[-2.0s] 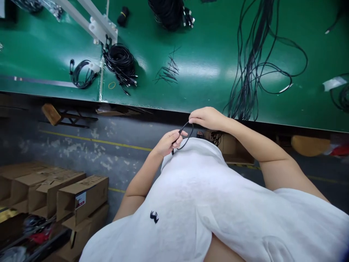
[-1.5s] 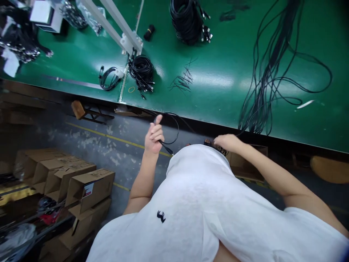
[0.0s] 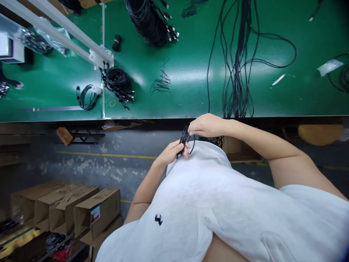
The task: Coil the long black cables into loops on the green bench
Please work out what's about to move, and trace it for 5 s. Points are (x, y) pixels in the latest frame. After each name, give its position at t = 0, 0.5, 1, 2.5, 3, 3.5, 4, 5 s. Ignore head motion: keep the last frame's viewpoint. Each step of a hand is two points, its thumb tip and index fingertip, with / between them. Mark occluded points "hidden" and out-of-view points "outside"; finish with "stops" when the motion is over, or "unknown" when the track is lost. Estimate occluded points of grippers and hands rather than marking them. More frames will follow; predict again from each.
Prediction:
long black cable: (186, 138) (152, 138) (177, 139) (166, 139) (168, 135) (175, 143) (152, 133) (149, 128)
left hand: (184, 144)/(188, 147) (140, 133)/(144, 126) (156, 145)/(163, 143) (139, 140)/(149, 135) (179, 137)/(182, 139) (178, 153)/(181, 157) (144, 137)/(151, 144) (146, 131)/(150, 137)
right hand: (188, 134)/(190, 136) (215, 139)/(217, 141) (217, 111)/(217, 116) (216, 113)/(217, 115) (194, 142)/(193, 142) (187, 144)/(181, 137) (160, 132)/(164, 137) (168, 102)/(169, 103)

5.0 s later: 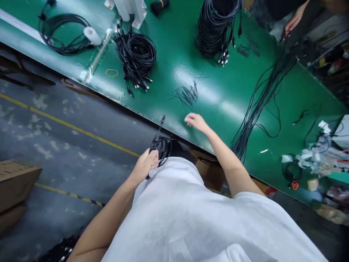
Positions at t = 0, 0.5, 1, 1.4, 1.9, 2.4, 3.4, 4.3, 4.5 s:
long black cable: (161, 148) (156, 136) (167, 130) (183, 123) (175, 130) (153, 131) (162, 112) (178, 111) (182, 116)
black twist tie: hidden (195, 101) (196, 106) (193, 131) (173, 135) hidden hidden hidden hidden
left hand: (157, 151)/(156, 158) (158, 141)/(158, 147) (169, 133)/(168, 140) (181, 127)/(183, 135) (173, 133)/(173, 134) (165, 138)/(165, 142) (171, 118)/(172, 103) (188, 127)/(186, 125) (196, 144)/(195, 141)
right hand: (186, 120)/(185, 121) (194, 101)/(194, 101) (196, 105)/(196, 106) (194, 127)/(193, 129) (175, 134)/(173, 137) (165, 141)/(163, 139) (170, 111)/(172, 112) (185, 112)/(184, 111) (188, 115)/(187, 115)

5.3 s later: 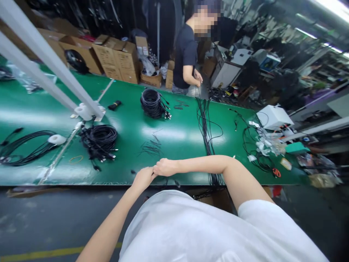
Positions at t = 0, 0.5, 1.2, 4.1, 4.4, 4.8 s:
long black cable: (160, 180) (147, 162) (104, 136) hidden hidden hidden
long black cable: hidden hidden hidden (182, 229) (164, 208) (187, 239)
left hand: (156, 171)/(155, 172) (149, 161)/(152, 167) (88, 132)/(92, 129) (173, 232)/(176, 230) (122, 241)/(133, 231) (186, 248)/(188, 240)
right hand: (155, 172)/(158, 171) (151, 164)/(151, 170) (162, 181)/(163, 186) (202, 209)/(196, 197) (199, 210)/(196, 211) (190, 223)/(189, 221)

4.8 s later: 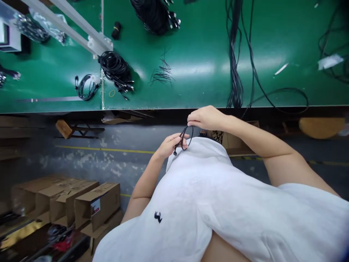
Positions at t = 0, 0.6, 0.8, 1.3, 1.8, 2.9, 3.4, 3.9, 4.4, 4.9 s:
long black cable: (185, 135) (161, 127) (167, 126) (177, 137) (162, 129) (175, 128) (170, 126) (161, 126) (191, 131) (156, 127)
left hand: (182, 138)/(188, 137) (143, 121)/(150, 115) (159, 123)/(167, 120) (173, 128)/(180, 129) (155, 119)/(163, 121) (183, 129)/(187, 134) (153, 122)/(159, 116) (154, 124)/(161, 120) (191, 134)/(196, 140) (143, 119)/(150, 114)
right hand: (188, 125)/(190, 126) (212, 131)/(212, 133) (199, 132)/(196, 124) (178, 122)/(178, 123) (198, 141)/(199, 142) (190, 139)/(193, 140) unknown

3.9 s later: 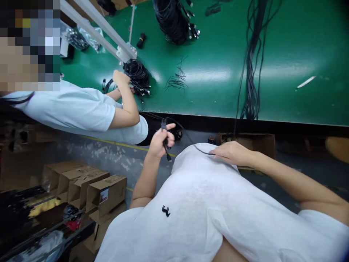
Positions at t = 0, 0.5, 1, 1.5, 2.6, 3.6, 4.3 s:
long black cable: (170, 132) (197, 140) (165, 132) (188, 140) (175, 127) (191, 122) (186, 126)
left hand: (164, 130)/(170, 126) (197, 144)/(202, 150) (154, 125)/(161, 120) (171, 140)/(179, 143) (181, 129)/(184, 129) (191, 129)/(191, 133) (180, 137)/(187, 141)
right hand: (216, 152)/(212, 151) (212, 129)/(211, 132) (225, 142)/(225, 145) (228, 121)/(226, 124) (216, 143)/(216, 143) (197, 121)/(198, 127) (195, 128)/(195, 130)

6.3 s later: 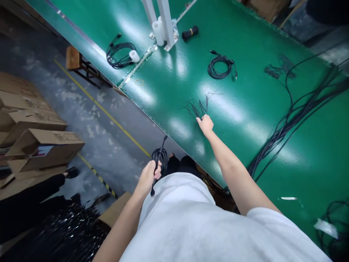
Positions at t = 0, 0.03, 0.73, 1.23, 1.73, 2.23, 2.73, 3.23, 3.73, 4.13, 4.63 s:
long black cable: (160, 159) (161, 159) (180, 151) (173, 148) (161, 167) (162, 168) (184, 142) (181, 164) (198, 136) (193, 142) (210, 136)
black twist tie: (197, 117) (197, 117) (179, 158) hidden hidden hidden hidden hidden hidden hidden hidden
left hand: (156, 159)/(160, 165) (157, 158)/(162, 164) (171, 158)/(175, 162) (163, 155)/(167, 156) (166, 161)/(160, 162) (170, 165)/(164, 164) (182, 146)/(187, 137) (183, 147)/(185, 149) (187, 147)/(190, 143) (189, 140)/(194, 136) (197, 156)/(202, 151)
right hand: (199, 119)/(202, 119) (198, 120)/(201, 120) (180, 156)/(180, 156) (167, 155)/(165, 155) (162, 167)/(164, 162) (162, 171)/(170, 164) (183, 146)/(183, 145) (180, 155)/(182, 155) (191, 141)/(192, 141) (190, 145)/(192, 147) (206, 142)/(206, 141)

